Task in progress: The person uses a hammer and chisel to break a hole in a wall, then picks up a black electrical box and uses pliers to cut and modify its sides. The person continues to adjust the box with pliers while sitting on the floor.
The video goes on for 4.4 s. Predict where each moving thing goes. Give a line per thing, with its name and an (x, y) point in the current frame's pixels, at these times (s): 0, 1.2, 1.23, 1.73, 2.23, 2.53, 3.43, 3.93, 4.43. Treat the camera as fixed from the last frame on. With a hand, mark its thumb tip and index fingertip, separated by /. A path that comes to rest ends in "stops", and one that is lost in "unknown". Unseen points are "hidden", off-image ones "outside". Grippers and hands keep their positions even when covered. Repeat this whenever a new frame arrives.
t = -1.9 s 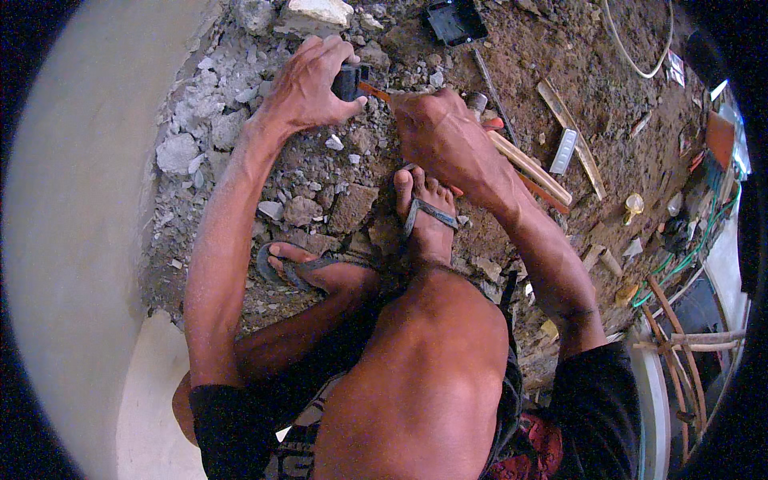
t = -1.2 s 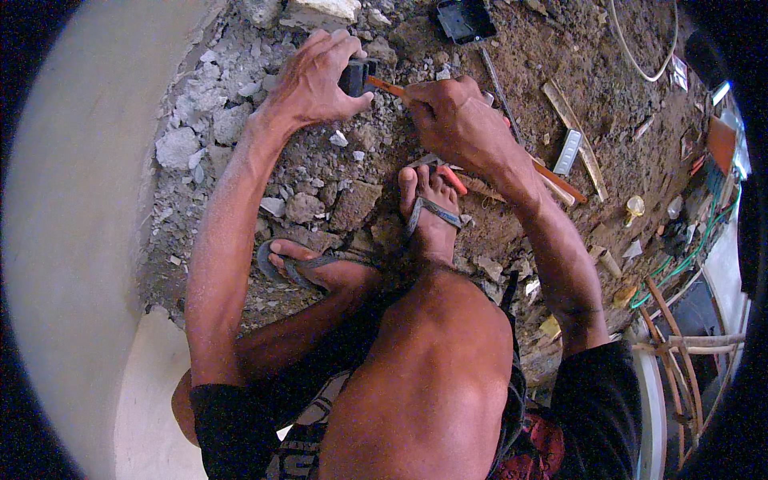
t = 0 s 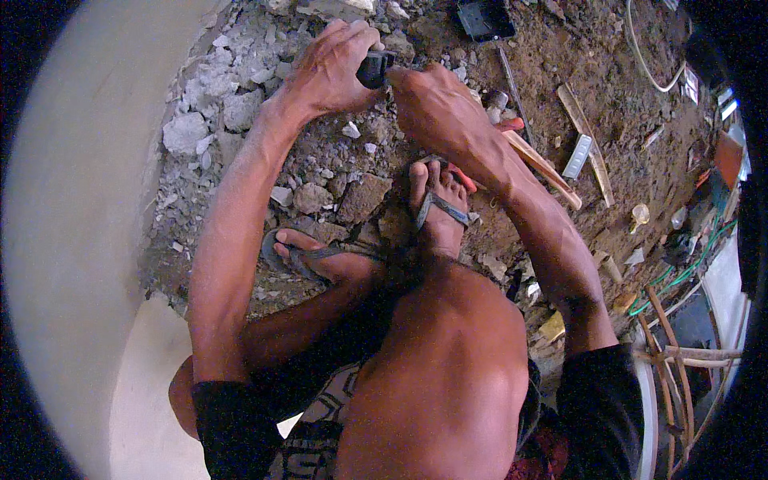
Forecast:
black plastic electrical box: (373, 70) (382, 71) (382, 68) (384, 69) (384, 72) (381, 71) (361, 58) (366, 63) (370, 64)
orange hacksaw blade: (391, 77) (407, 90) (402, 79) (399, 79) (400, 77) (423, 80) (423, 88) (420, 89) (410, 83)
left hand: (383, 86)/(378, 46) (383, 85)/(378, 47) (385, 83)/(380, 46) (391, 78)/(380, 44) (388, 86)/(381, 47) (385, 86)/(379, 47) (379, 79)/(371, 30) (376, 78)/(370, 36) (381, 78)/(375, 40)
right hand: (411, 109)/(410, 102) (425, 114)/(416, 95) (421, 111)/(414, 92) (416, 105)/(409, 83) (421, 103)/(410, 94) (446, 110)/(438, 97) (453, 127)/(442, 105) (447, 130)/(445, 104) (435, 123)/(437, 104)

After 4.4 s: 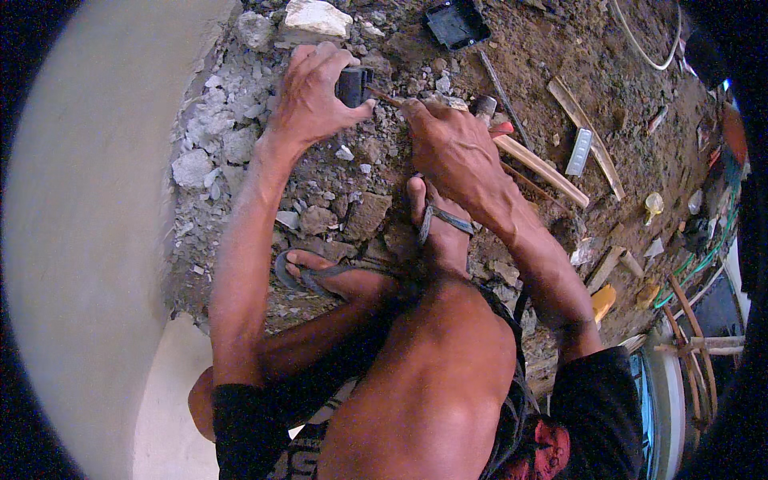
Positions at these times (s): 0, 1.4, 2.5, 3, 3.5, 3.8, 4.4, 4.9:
right hand: (420, 137)/(420, 118) (388, 115)/(387, 103) (421, 134)/(421, 117) (396, 116)/(392, 101) (413, 122)/(402, 101) (422, 129)/(414, 109) (402, 119)/(395, 104) (402, 124)/(398, 105)

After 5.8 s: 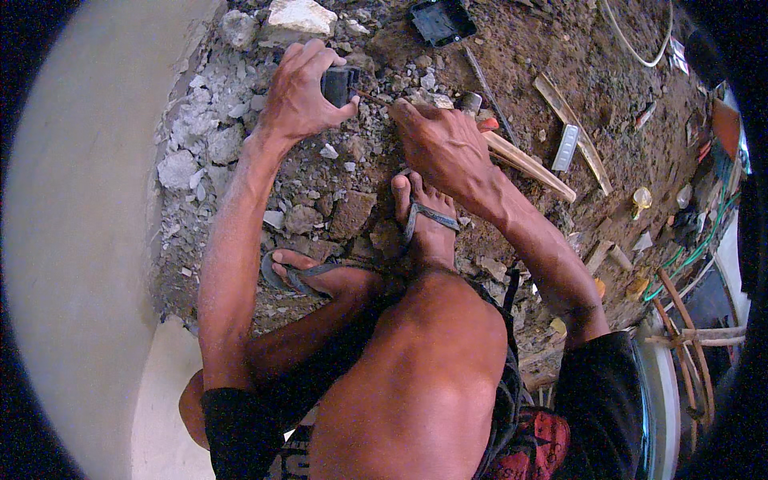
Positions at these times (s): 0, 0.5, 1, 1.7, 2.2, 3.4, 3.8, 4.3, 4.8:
black plastic electrical box: (338, 85) (341, 87) (343, 84) (345, 85) (345, 87) (347, 84) (343, 86) (343, 77) (305, 42)
orange hacksaw blade: (384, 106) (385, 106) (375, 95) (377, 87) (385, 103) (366, 89) (388, 86) (380, 81) (463, 62)
left hand: (351, 95)/(339, 65) (353, 96)/(340, 65) (354, 94)/(339, 63) (354, 96)/(339, 68) (357, 94)/(340, 69) (356, 91)/(339, 65) (354, 93)/(338, 66) (358, 90)/(340, 62) (366, 73)/outside
right hand: (410, 132)/(403, 118) (403, 128)/(393, 104) (400, 126)/(389, 102) (386, 121)/(388, 103) (396, 129)/(399, 112) (391, 120)/(383, 98) (407, 112)/(404, 91) (405, 110)/(403, 89) (452, 102)/(446, 69)

